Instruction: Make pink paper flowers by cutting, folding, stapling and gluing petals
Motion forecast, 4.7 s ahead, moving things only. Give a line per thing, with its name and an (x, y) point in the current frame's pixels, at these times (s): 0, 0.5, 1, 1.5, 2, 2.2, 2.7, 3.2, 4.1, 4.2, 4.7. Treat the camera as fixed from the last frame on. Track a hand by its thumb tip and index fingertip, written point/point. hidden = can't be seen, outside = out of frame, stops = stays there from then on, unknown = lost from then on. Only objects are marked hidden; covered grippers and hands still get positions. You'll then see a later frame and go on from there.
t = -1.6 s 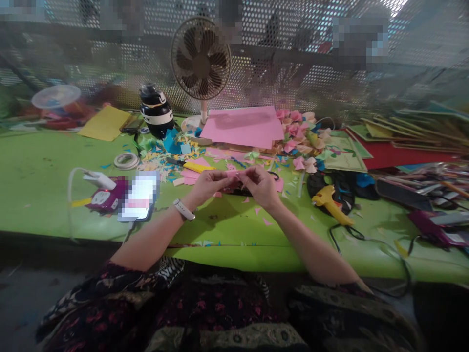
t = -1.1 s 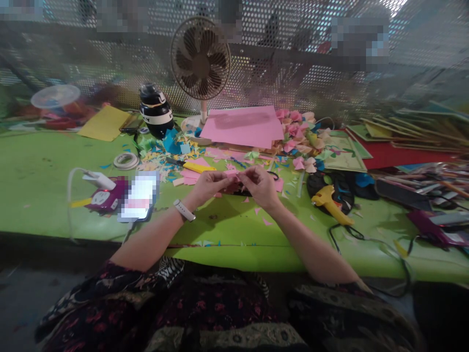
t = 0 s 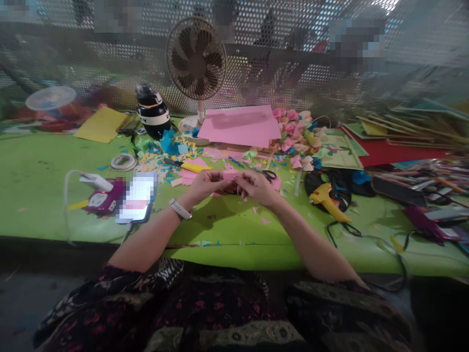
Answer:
small folded pink paper petal: (231, 176) (230, 176) (229, 177) (230, 176) (232, 179) (231, 177) (229, 176) (229, 176) (222, 184) (221, 185) (221, 188)
left hand: (236, 182)/(227, 184) (234, 180)/(230, 183) (238, 183)/(230, 188) (236, 185)/(230, 188) (230, 178)/(224, 180) (229, 176)/(221, 180) (230, 176)/(220, 183) (230, 174)/(221, 181) (223, 183)/(214, 187) (223, 183)/(214, 188) (221, 185)/(214, 191)
right hand: (232, 179)/(237, 185) (233, 180)/(240, 184) (233, 178)/(240, 187) (232, 178)/(240, 188) (231, 183)/(237, 193) (230, 183)/(236, 193) (227, 181)/(230, 190) (227, 179)/(229, 188) (218, 186)/(223, 193) (218, 187)/(223, 194) (225, 193)/(217, 186)

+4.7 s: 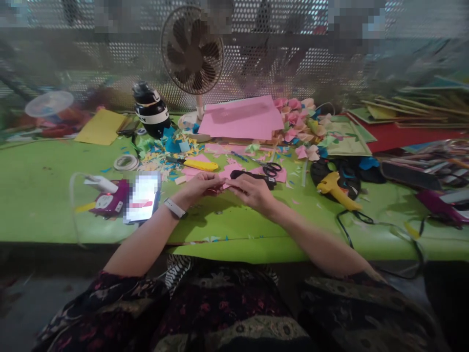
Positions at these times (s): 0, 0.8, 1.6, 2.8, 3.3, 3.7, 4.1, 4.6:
small folded pink paper petal: (226, 183) (228, 182) (232, 181) (231, 184) (231, 178) (217, 169) (212, 169) (223, 173)
black-handled scissors: (270, 168) (270, 168) (270, 168) (270, 168) (270, 168) (271, 166) (272, 166) (257, 152)
left hand: (226, 180)/(220, 186) (229, 180)/(224, 186) (232, 184)/(234, 184) (234, 186)/(231, 191) (232, 179)/(227, 184) (222, 170)/(221, 173) (221, 171)/(219, 174) (225, 176)/(221, 178)
right hand: (230, 188)/(222, 181) (232, 189)/(227, 187) (234, 181)/(235, 183) (233, 181)/(240, 190) (238, 177)/(247, 187) (273, 172)/(276, 170) (272, 171)/(277, 173) (252, 169)/(254, 161)

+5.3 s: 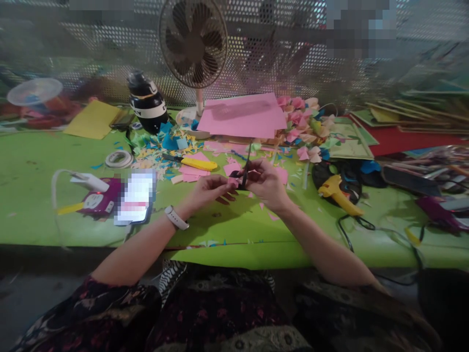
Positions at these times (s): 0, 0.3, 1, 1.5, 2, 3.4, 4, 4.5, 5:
small folded pink paper petal: (232, 183) (225, 175) (215, 165) (217, 167) stops
black-handled scissors: (246, 170) (242, 170) (233, 179) (234, 180) (233, 180) (231, 180) (232, 180) (253, 164) (281, 156)
left hand: (236, 186)/(233, 188) (228, 176)/(225, 180) (217, 165)/(215, 169) (220, 167)/(218, 170) (220, 168)/(219, 171) (219, 166)/(218, 170) (216, 165)/(215, 170) stops
right hand: (234, 183)/(246, 169) (234, 183)/(244, 175) (229, 190)/(240, 189) (229, 189)/(239, 190) (228, 191)/(241, 190) (228, 191)/(241, 191) (228, 192)/(242, 192) (245, 170)/(256, 173) (278, 159)/(287, 161)

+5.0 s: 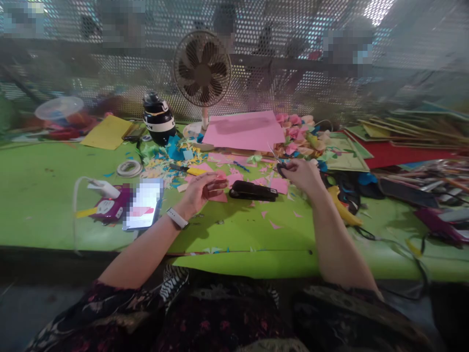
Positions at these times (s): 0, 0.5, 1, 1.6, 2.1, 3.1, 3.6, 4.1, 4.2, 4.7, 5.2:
small folded pink paper petal: (221, 177) (222, 176) (220, 180) (217, 182) (214, 192) (223, 187) (226, 187) (228, 187) (228, 187) (228, 190) (229, 192)
black-handled scissors: (281, 167) (284, 173) (283, 178) (280, 181) stops
pink paper cutout: (219, 198) (219, 198) (219, 198) (219, 198) (219, 198) (223, 200) (234, 190) (235, 189) (234, 189) (234, 192) (233, 193)
left hand: (217, 175)/(220, 177) (221, 177)/(219, 175) (221, 177)/(215, 181) (218, 183)/(214, 184) (220, 199)/(210, 203) (222, 186)/(220, 191) (229, 186)/(229, 189) (230, 186)/(225, 182) (230, 187)/(225, 179) (230, 192)/(229, 188) (231, 194)/(228, 195)
right hand: (278, 170)/(287, 172) (281, 175)/(286, 178) (278, 179)/(286, 182) (277, 168)/(275, 171) (241, 193)/(240, 197) (228, 206)/(232, 207) (234, 194)/(240, 195) (234, 191)/(240, 193) (234, 192)/(240, 194) (234, 192)/(238, 191) (233, 192)/(237, 190)

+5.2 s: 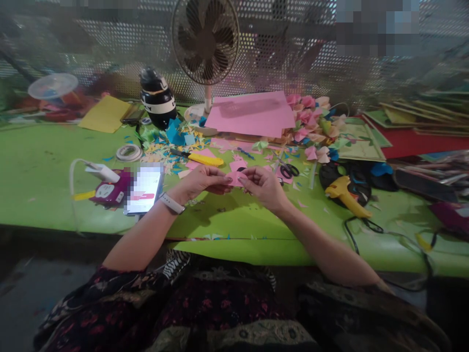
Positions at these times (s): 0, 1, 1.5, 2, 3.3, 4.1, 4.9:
right hand: (236, 179)/(240, 177) (235, 182)/(238, 177) (235, 182)/(239, 175) (236, 181)/(240, 175) (249, 172)/(246, 171) (244, 194)/(241, 187) (246, 193)/(242, 184)

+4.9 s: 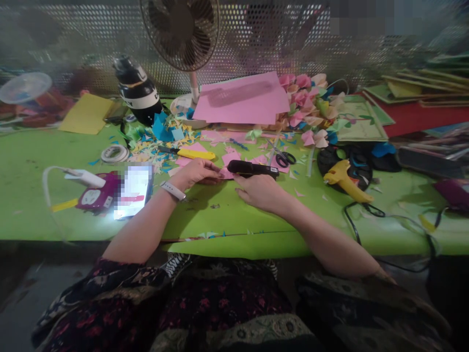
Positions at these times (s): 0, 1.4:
right hand: (240, 187)/(236, 178) (210, 145)/(215, 134)

